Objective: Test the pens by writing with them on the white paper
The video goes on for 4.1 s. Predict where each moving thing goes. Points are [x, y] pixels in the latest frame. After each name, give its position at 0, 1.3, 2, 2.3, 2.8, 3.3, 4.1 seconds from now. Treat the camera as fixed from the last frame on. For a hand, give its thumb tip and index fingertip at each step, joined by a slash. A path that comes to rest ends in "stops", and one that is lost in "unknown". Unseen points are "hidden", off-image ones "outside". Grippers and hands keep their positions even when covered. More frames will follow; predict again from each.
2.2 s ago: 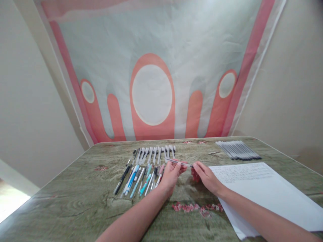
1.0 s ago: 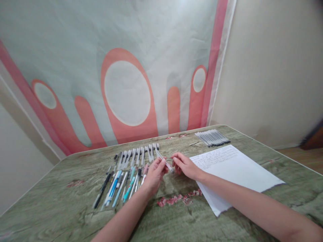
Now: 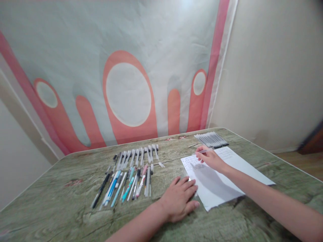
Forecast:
slim gray pen with black end: [204, 152] [219, 158] [219, 158] [219, 158] [223, 157] [216, 161] [180, 160]
right hand: [197, 153]/[197, 153] [211, 160]/[213, 163] [211, 160]/[213, 163] [211, 160]/[213, 163] [213, 159]/[215, 162] [206, 161]/[206, 161] [175, 158]/[175, 161]

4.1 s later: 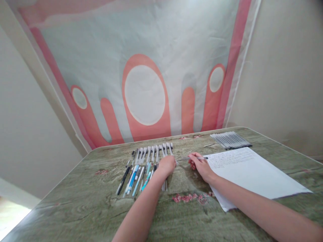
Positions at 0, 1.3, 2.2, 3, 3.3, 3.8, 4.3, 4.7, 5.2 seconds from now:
left hand: [175, 163]/[175, 164] [185, 155]/[185, 159] [185, 155]/[185, 158] [185, 155]/[185, 159] [185, 155]/[185, 158] [186, 156]/[186, 159] [186, 156]/[186, 159] [185, 155]/[185, 157] [185, 157]/[185, 156]

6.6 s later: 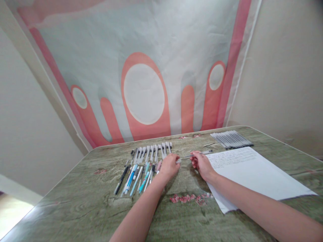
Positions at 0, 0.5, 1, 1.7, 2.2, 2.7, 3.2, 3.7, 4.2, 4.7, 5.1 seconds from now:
slim gray pen with black end: [195, 155] [195, 155] [194, 155] [192, 157] [191, 158] [191, 158] [191, 159] [190, 154] [194, 157] [213, 142] [216, 140]
left hand: [178, 164]/[179, 159] [181, 162]/[182, 157] [188, 162]/[190, 158] [186, 161]/[188, 160] [188, 161]/[189, 160] [187, 161]/[189, 161] [187, 162]/[189, 162] [184, 158]/[185, 157] [187, 162]/[187, 158] [194, 168]/[195, 163] [194, 169]/[195, 165]
right hand: [194, 154]/[192, 154] [193, 154]/[193, 155] [192, 154]/[192, 158] [199, 150]/[193, 155] [196, 154]/[191, 157] [196, 153]/[190, 158] [196, 154]/[190, 158] [195, 148]/[196, 149] [202, 157]/[202, 158] [223, 146]/[224, 148] [223, 146]/[225, 146]

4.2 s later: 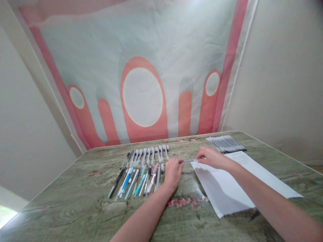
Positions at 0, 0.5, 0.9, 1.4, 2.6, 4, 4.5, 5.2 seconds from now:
slim gray pen with black end: [191, 161] [209, 146] [211, 145] hidden hidden hidden hidden hidden
translucent gray pen barrel: [158, 177] [158, 177] [158, 177] hidden [165, 184] [170, 184] [176, 170] [161, 153]
left hand: [183, 165]/[184, 161] [191, 172]/[191, 166] [190, 172]/[191, 168] [173, 167]/[174, 167] [167, 177]/[165, 168] [173, 173]/[171, 165] [177, 165]/[176, 159] [158, 150]/[157, 150]
right hand: [199, 161]/[199, 161] [219, 150]/[219, 152] [218, 150]/[221, 151] [214, 149]/[216, 149] [187, 169]/[188, 170] [184, 171]/[178, 169] [183, 169]/[180, 168] [185, 165]/[183, 167]

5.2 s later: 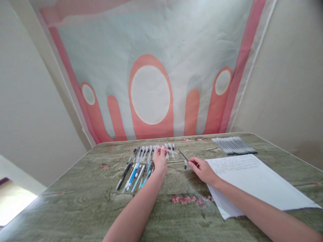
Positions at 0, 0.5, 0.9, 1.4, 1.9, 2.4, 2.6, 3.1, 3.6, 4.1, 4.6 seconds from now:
translucent gray pen barrel: [167, 150] [163, 150] [165, 151] [174, 154] [176, 153] [178, 154] [177, 154] [179, 155] [180, 156] [181, 156] [182, 157]
small gray and black pen end piece: [185, 165] [185, 165] [185, 165] [185, 165] [185, 165] [186, 163] [186, 162] [192, 156] [192, 157] stops
left hand: [164, 147]/[163, 147] [159, 148]/[159, 149] [163, 149]/[162, 149] [174, 152]/[176, 153] [172, 152]/[174, 153] [174, 153]/[175, 154] [173, 153]/[175, 154] [175, 154]/[176, 155] [176, 154]/[177, 155] stops
right hand: [191, 163]/[189, 165] [191, 164]/[189, 165] [194, 159]/[191, 160] [197, 156]/[195, 155] [191, 164]/[186, 161] [187, 169]/[186, 170] [189, 164]/[187, 164] [195, 158]/[191, 156] [194, 159]/[192, 157] [194, 159]/[192, 159] [196, 159]/[193, 162]

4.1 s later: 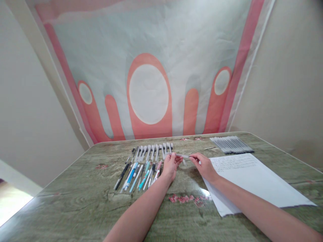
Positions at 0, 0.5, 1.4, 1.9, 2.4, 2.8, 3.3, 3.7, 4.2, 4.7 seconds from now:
translucent gray pen barrel: [179, 155] [180, 156] [180, 156] [180, 156] [180, 156] [179, 156] [181, 155] [182, 155] [198, 157] [229, 150]
small gray and black pen end piece: [191, 157] [191, 158] [191, 158] [190, 157] [190, 158] [190, 158] [191, 158] [191, 157] [209, 163] [227, 161]
left hand: [174, 153]/[175, 155] [175, 153]/[176, 155] [175, 154]/[176, 155] [174, 153]/[176, 155] [175, 154]/[176, 155] [175, 154]/[176, 154] [176, 153]/[176, 154] [176, 152]/[177, 153] [192, 160]/[197, 163] [212, 191]/[220, 187]
right hand: [192, 159]/[190, 159] [194, 158]/[191, 161] [193, 158]/[193, 163] [193, 158]/[191, 159] [192, 159]/[191, 159] [192, 159]/[191, 159] [192, 158]/[192, 162] [193, 157]/[193, 162] [195, 157]/[189, 152] [222, 149]/[221, 149]

